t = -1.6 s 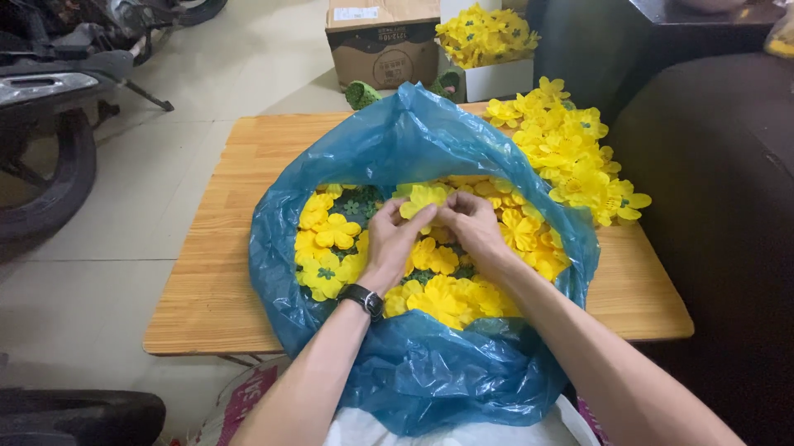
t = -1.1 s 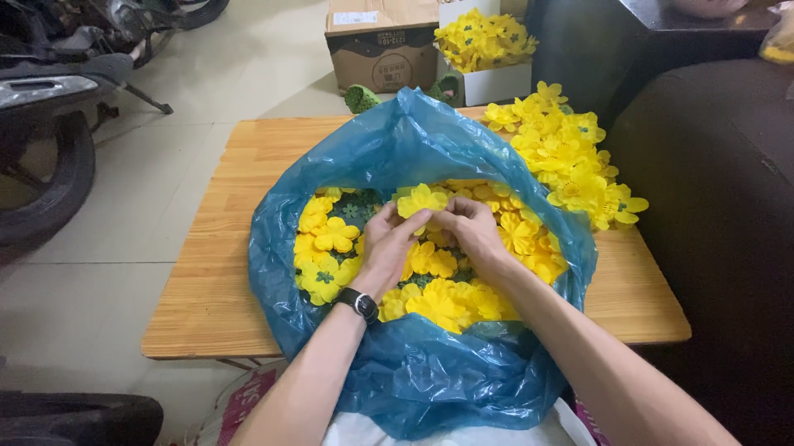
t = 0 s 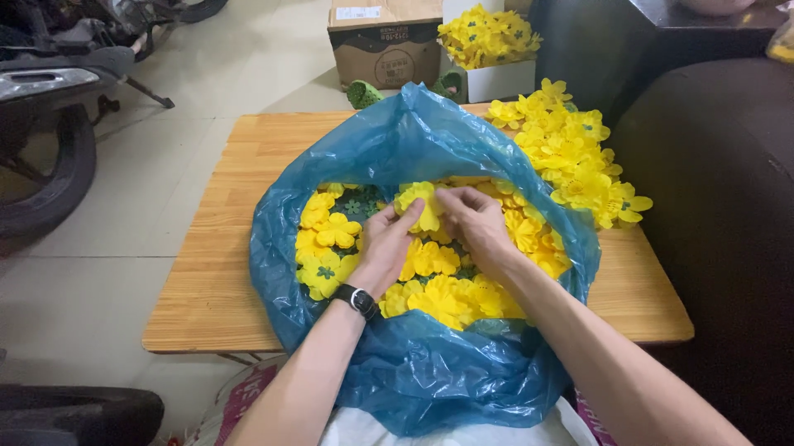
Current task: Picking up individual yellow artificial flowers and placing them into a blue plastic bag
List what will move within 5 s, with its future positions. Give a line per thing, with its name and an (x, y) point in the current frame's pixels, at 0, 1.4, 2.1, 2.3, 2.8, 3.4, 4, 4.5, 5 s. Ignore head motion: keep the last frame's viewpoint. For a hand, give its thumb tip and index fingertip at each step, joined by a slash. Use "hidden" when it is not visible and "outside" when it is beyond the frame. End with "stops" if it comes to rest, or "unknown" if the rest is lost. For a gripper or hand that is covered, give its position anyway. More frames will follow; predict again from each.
yellow artificial flower: (421, 204) (401, 196) (433, 197) (433, 198) (434, 201) (443, 208) (439, 200) (433, 199) (429, 194)
left hand: (425, 199)/(424, 197) (402, 207)/(392, 197) (447, 212)/(434, 201) (447, 213)/(433, 202) (439, 212)/(429, 198) (442, 222)/(439, 210) (434, 215)/(438, 205) (444, 210)/(430, 204) (431, 206)/(425, 193)
right hand: (434, 189)/(436, 197) (416, 201)/(420, 201) (441, 200)/(446, 199) (444, 201)/(448, 202) (444, 212)/(449, 196) (449, 213)/(444, 207) (441, 210)/(437, 200) (441, 208)/(437, 199) (434, 207)/(436, 194)

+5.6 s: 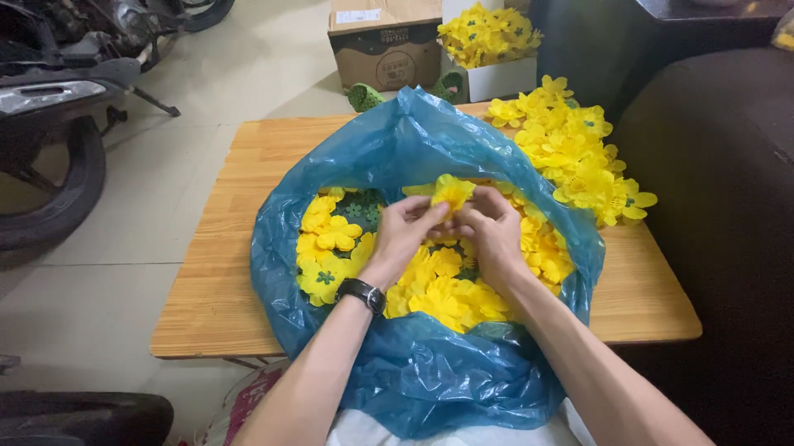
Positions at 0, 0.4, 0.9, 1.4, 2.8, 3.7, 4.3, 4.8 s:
yellow artificial flower: (452, 192) (521, 154) hidden hidden hidden hidden hidden hidden
left hand: (451, 204)/(442, 200) (495, 175)/(484, 155) (458, 201)/(462, 193) (410, 225)/(401, 219) (455, 259)/(438, 248) (431, 220)/(429, 211) (428, 226)/(427, 209) (423, 210)/(422, 211)
right hand: (456, 210)/(465, 192) (529, 161)/(544, 165) (469, 192)/(465, 190) (418, 238)/(419, 218) (452, 203)/(445, 197) (426, 209)/(427, 201) (422, 212)/(428, 207) (424, 216)/(423, 211)

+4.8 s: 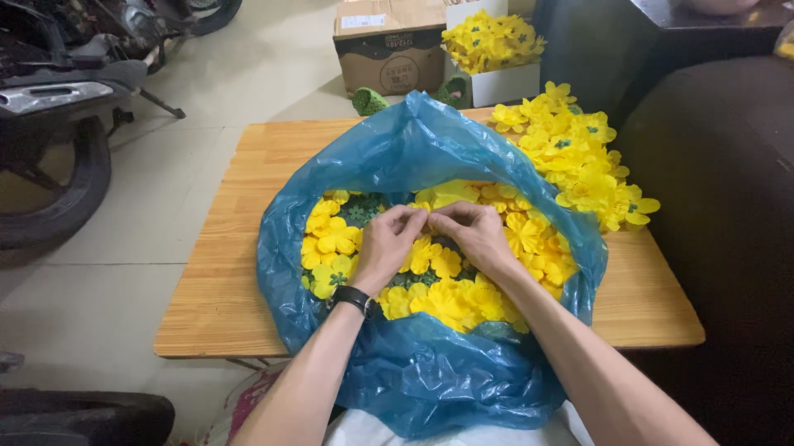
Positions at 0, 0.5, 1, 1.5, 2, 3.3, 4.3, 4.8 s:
left hand: (428, 213)/(427, 214) (427, 216)/(426, 218) (427, 219)/(430, 218) (427, 220)/(429, 221) (436, 228)/(431, 219) (427, 224)/(431, 217) stops

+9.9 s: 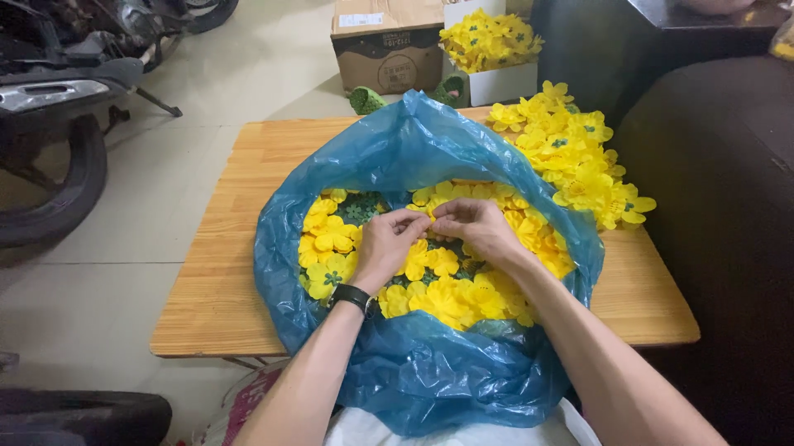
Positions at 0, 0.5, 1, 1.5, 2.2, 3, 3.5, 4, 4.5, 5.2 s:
small yellow artificial flower: (431, 216) (431, 215) (432, 219) (432, 217) (432, 213) (439, 214) (424, 214) (375, 201) (414, 210) (418, 216)
left hand: (425, 220)/(428, 217) (425, 220)/(428, 216) (427, 220)/(429, 216) (424, 220)/(427, 214) (426, 222)/(426, 214) (437, 208)/(428, 208) (427, 214)/(424, 211) (375, 202)/(373, 205) (417, 210)/(415, 209) (421, 216)/(419, 213)
right hand: (433, 230)/(432, 216) (434, 227)/(434, 214) (432, 228)/(431, 229) (428, 226)/(431, 225) (440, 217)/(440, 227) (451, 215)/(452, 202) (431, 217)/(430, 207) (434, 235)/(435, 230) (468, 268)/(451, 258) (458, 256)/(458, 250)

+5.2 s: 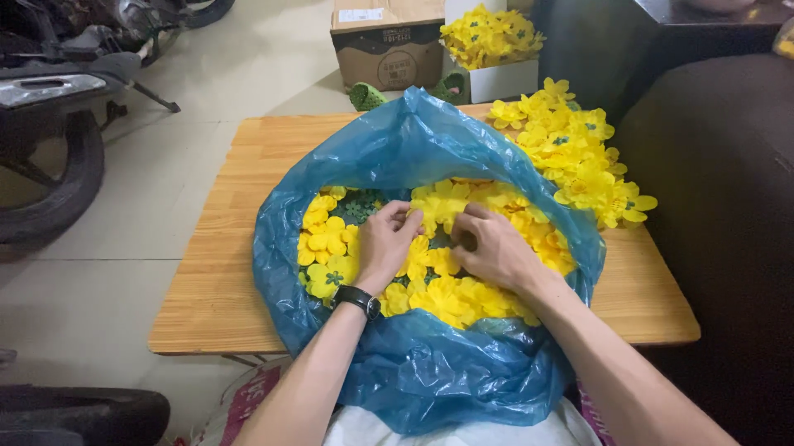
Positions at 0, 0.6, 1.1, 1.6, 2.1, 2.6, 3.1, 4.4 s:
small yellow artificial flower: (418, 213) (429, 209) (432, 210) (433, 214) (430, 214) (431, 211) (427, 213) (440, 217)
left hand: (421, 213)/(419, 210) (426, 214)/(423, 210) (427, 219)/(423, 213) (430, 217)/(424, 211) (427, 214)/(424, 207) (430, 216)/(425, 209) (425, 214)/(423, 210) (436, 219)/(434, 218)
right hand: (458, 254)/(458, 248) (442, 229)/(434, 211) (448, 225)/(442, 212) (442, 226)/(438, 216) (432, 231)/(436, 214) (439, 230)/(438, 218) (434, 228)/(436, 221) (444, 213)/(451, 220)

